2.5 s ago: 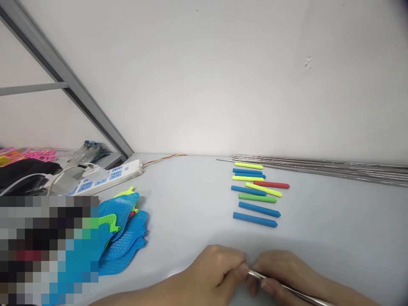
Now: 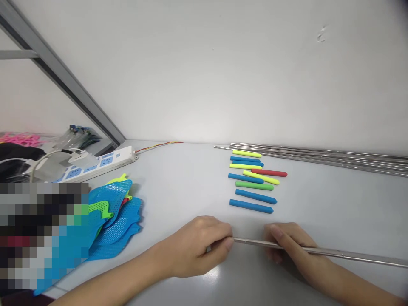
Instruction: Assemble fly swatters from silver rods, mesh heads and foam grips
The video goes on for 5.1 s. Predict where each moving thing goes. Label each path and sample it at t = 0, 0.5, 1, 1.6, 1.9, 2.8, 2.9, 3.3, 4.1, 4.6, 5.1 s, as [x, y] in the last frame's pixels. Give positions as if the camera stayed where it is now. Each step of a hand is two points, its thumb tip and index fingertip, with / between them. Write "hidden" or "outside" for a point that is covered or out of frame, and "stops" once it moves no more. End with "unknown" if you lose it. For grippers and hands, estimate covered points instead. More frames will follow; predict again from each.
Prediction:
silver telescopic rod: [306, 250] [306, 263] [298, 280] [300, 268] [301, 268] [303, 271] [303, 271] [305, 274] [314, 243] [307, 245] [307, 251]
left hand: [231, 242]/[221, 255] [232, 251]/[224, 261] [235, 261]/[226, 266] [231, 269]/[226, 276] [234, 271]/[244, 263] [237, 264]/[244, 259] [238, 263]/[242, 259] [248, 257]/[246, 256] [219, 213]/[221, 222] [225, 220]/[222, 226] [227, 231]/[224, 239]
right hand: [266, 224]/[276, 261] [265, 239]/[269, 275] [261, 262]/[262, 281] [260, 256]/[269, 280] [262, 257]/[270, 279] [258, 257]/[264, 279] [257, 256]/[262, 278] [253, 255]/[265, 277] [282, 218]/[290, 253] [266, 218]/[272, 253] [261, 228]/[268, 259]

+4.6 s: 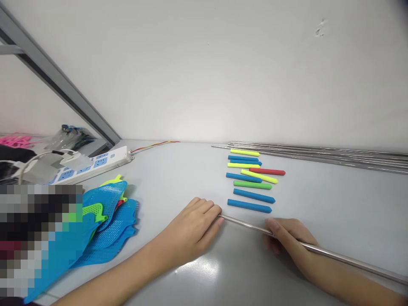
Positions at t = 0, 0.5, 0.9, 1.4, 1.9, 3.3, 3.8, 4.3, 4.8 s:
silver telescopic rod: [306, 246] [306, 252] [305, 268] [301, 273] [304, 277] [316, 288] [319, 274] [307, 235] [292, 235]
left hand: [223, 221]/[221, 227] [225, 233]/[222, 241] [221, 244]/[222, 254] [217, 259]/[223, 268] [216, 271]/[228, 273] [222, 282]/[242, 280] [231, 261]/[232, 272] [229, 229]/[212, 237] [234, 235]/[200, 234]
right hand: [265, 219]/[271, 253] [260, 229]/[267, 260] [261, 242]/[270, 275] [267, 253]/[269, 287] [267, 256]/[266, 291] [259, 262]/[253, 285] [255, 257]/[261, 280] [305, 211]/[291, 253] [281, 213]/[278, 252]

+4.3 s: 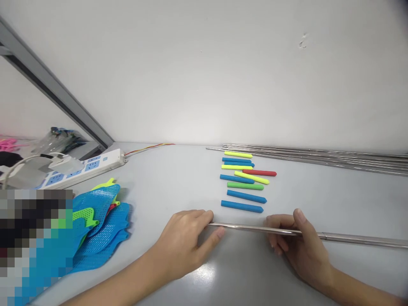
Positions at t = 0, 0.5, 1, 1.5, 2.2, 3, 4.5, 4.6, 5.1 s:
silver telescopic rod: [295, 233] [281, 233] [272, 249] [265, 248] [264, 248] [262, 247] [253, 245] stops
left hand: [222, 230]/[206, 238] [227, 236]/[194, 236] [223, 235]/[193, 238] [224, 236]/[196, 243] [223, 236]/[201, 245] [224, 236]/[202, 246] [219, 230]/[193, 230] [217, 227]/[194, 230] [218, 228]/[197, 233]
right hand: [293, 210]/[280, 250] [271, 213]/[269, 250] [258, 231]/[260, 268] [258, 230]/[261, 268] [258, 230]/[261, 266] [259, 230]/[260, 269] [250, 240]/[248, 263] [250, 240]/[248, 263] [250, 242]/[253, 269]

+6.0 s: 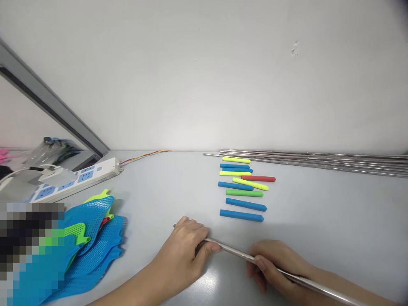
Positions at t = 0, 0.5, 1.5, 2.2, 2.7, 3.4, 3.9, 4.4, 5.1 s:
silver telescopic rod: [256, 261] [257, 261] [258, 257] [258, 257] [257, 265] [260, 268] [262, 271] [262, 268] [262, 263]
left hand: [218, 241]/[204, 255] [218, 244]/[207, 260] [219, 242]/[208, 245] [223, 250]/[195, 251] [223, 250]/[196, 258] [222, 253]/[202, 263] [221, 254]/[207, 266] [223, 250]/[208, 247] [222, 244]/[197, 242]
right hand: [251, 255]/[252, 285] [250, 254]/[254, 286] [254, 249]/[259, 283] [255, 249]/[254, 281] [251, 263]/[250, 286] [251, 271]/[255, 290] [251, 273]/[257, 288] [251, 268]/[251, 279] [252, 260]/[252, 277]

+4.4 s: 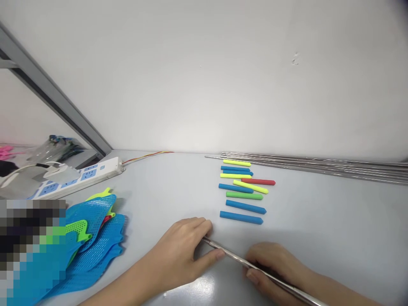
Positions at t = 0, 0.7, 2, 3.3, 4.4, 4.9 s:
silver telescopic rod: [260, 271] [261, 266] [267, 271] [287, 253] [283, 265] [285, 270]
left hand: [222, 252]/[208, 248] [222, 245]/[196, 243] [224, 256]/[188, 250] [207, 231]/[199, 247] [213, 245]/[201, 261] [216, 250]/[202, 264]
right hand: [249, 271]/[249, 282] [250, 262]/[250, 280] [247, 263]/[262, 291] [261, 241]/[263, 273] [253, 258]/[260, 288] [253, 263]/[261, 293]

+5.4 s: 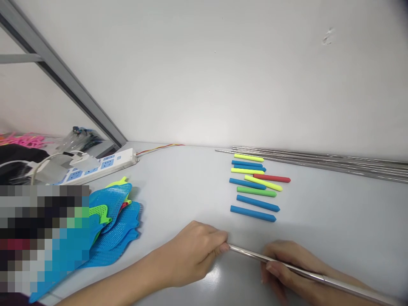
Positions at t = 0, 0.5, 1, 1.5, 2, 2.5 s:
silver telescopic rod: [300, 271] [299, 273] [304, 249] [309, 247] [304, 264] [303, 271]
left hand: [226, 246]/[217, 258] [229, 250]/[217, 261] [222, 233]/[214, 242] [220, 233]/[209, 246] [219, 244]/[214, 255] [220, 247]/[216, 258]
right hand: [263, 259]/[269, 289] [264, 261]/[269, 291] [274, 239]/[274, 268] [276, 230]/[276, 268] [272, 246]/[271, 282] [269, 250]/[268, 288]

